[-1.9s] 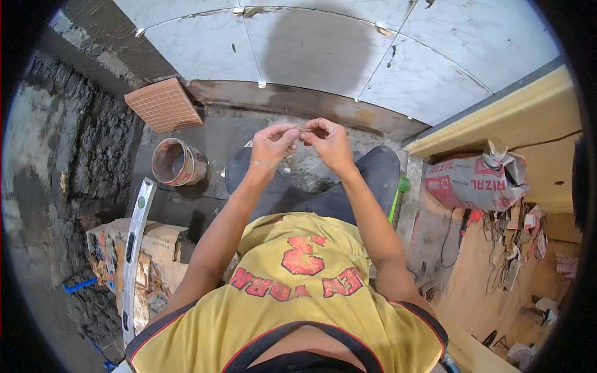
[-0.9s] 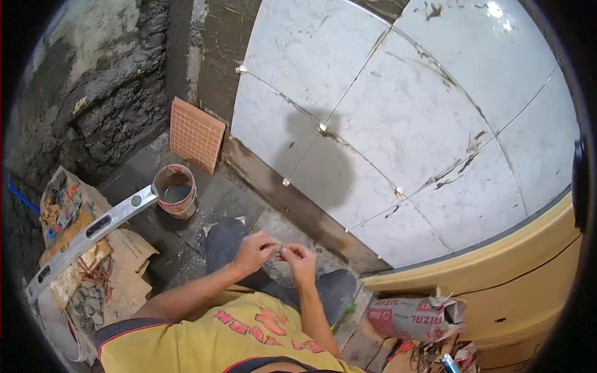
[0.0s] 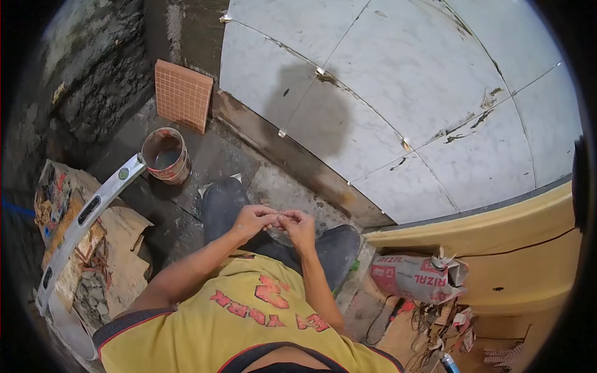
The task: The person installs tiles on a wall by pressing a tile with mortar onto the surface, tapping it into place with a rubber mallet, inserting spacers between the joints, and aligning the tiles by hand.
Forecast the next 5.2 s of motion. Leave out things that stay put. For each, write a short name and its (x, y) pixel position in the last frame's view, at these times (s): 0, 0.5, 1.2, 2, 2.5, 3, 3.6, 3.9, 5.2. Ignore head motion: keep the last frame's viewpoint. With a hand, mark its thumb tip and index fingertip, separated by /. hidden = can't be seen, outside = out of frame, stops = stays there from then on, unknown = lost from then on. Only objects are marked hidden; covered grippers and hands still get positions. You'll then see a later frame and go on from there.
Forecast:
white marbled wall tile: (508, 26) (508, 26) (508, 26) (508, 26) (508, 26) (498, 3) (496, 8) stops
small folded tile spacer: (279, 215) (285, 220) (279, 219) (277, 218) (278, 215) (277, 211) (337, 168) (414, 20) outside
left hand: (276, 217)/(278, 215) (283, 223)/(283, 224) (277, 215)/(276, 217) (278, 214)/(277, 216) (277, 212)/(277, 212) (275, 210)/(276, 211) (324, 168)/(323, 171) (399, 18)/(400, 21) outside
right hand: (280, 215)/(281, 214) (292, 218)/(293, 220) (482, 94)/(507, 85) (342, 122)/(350, 131) (314, 206)/(315, 197) (488, 48)/(492, 33) (484, 35)/(479, 12) (482, 36)/(479, 12) unknown

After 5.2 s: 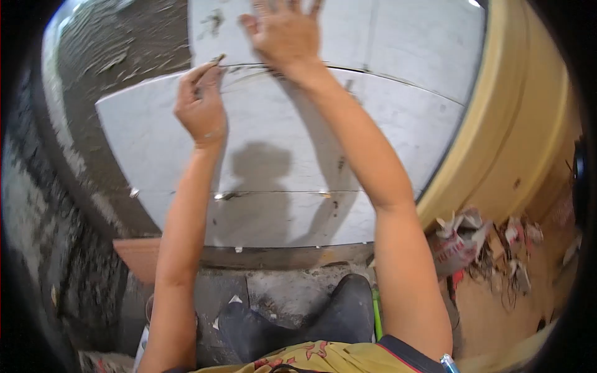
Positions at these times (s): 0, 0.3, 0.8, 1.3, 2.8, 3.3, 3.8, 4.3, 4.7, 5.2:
white marbled wall tile: (285, 14) (286, 13) (284, 17) (283, 22) (280, 30) (269, 12) hidden hidden hidden (273, 5)
small folded tile spacer: (218, 60) (201, 72) stops
small folded tile spacer: hidden hidden hidden hidden hidden (357, 54) (362, 71) stops
left hand: (214, 68)/(213, 63) (194, 77)/(191, 74) (192, 74)/(193, 69) (197, 74)/(199, 66) (209, 117)/(217, 100) (350, 54)/(349, 45) (358, 75)/(355, 67) stops

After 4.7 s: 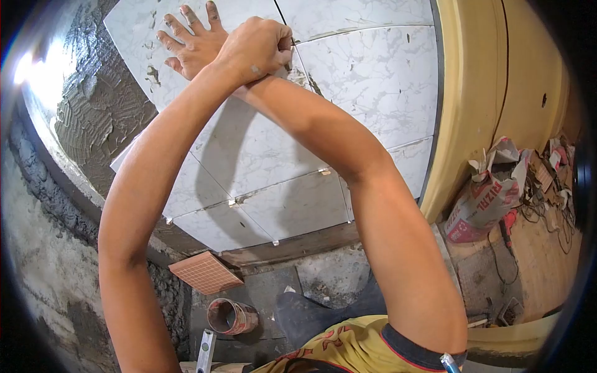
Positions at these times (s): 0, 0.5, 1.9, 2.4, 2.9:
white marbled wall tile: hidden (200, 28) (188, 20) (193, 29) (198, 38)
left hand: (284, 52)/(279, 48) (285, 49)/(283, 45) (160, 82)/(131, 66) unknown

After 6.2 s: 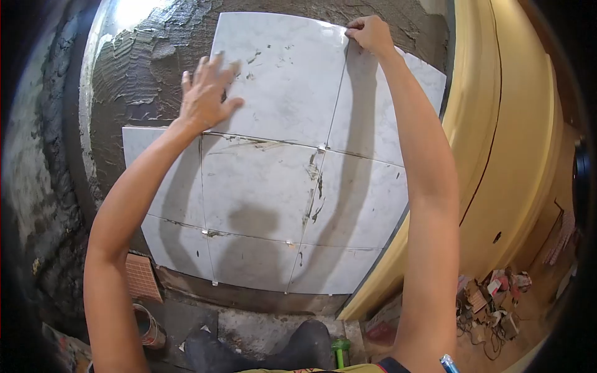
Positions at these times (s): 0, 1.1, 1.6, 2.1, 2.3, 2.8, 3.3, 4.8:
green rubber mallet: (340, 352) hidden (389, 253) (286, 61) (288, 60) (284, 57) (284, 53) (343, 110)
white marbled wall tile: (278, 76) hidden (277, 90) (274, 75) (275, 74) (274, 73) (277, 74) (274, 90)

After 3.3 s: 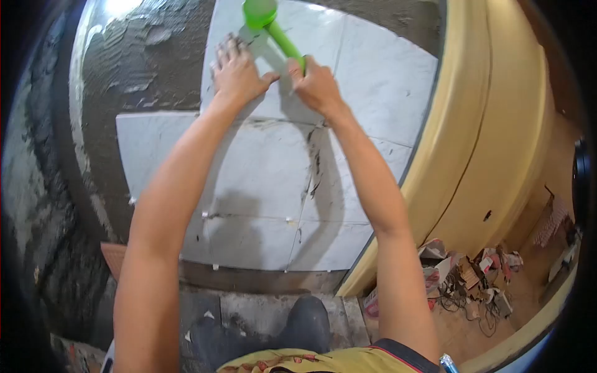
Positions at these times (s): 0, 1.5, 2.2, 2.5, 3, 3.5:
green rubber mallet: (278, 35) (346, 102) (280, 83) (283, 86) (267, 263) (299, 296)
white marbled wall tile: (274, 56) (271, 71) stops
left hand: (273, 74)/(240, 39) (273, 144)/(283, 119) (255, 75)/(280, 26) (258, 79)/(275, 24) (231, 151)/(223, 124) (231, 144)/(224, 134)
right hand: (291, 62)/(304, 68) (300, 57)/(312, 64) (283, 118)/(290, 127) (284, 120)/(291, 131) (267, 286)/(268, 287) (296, 313)/(302, 320)

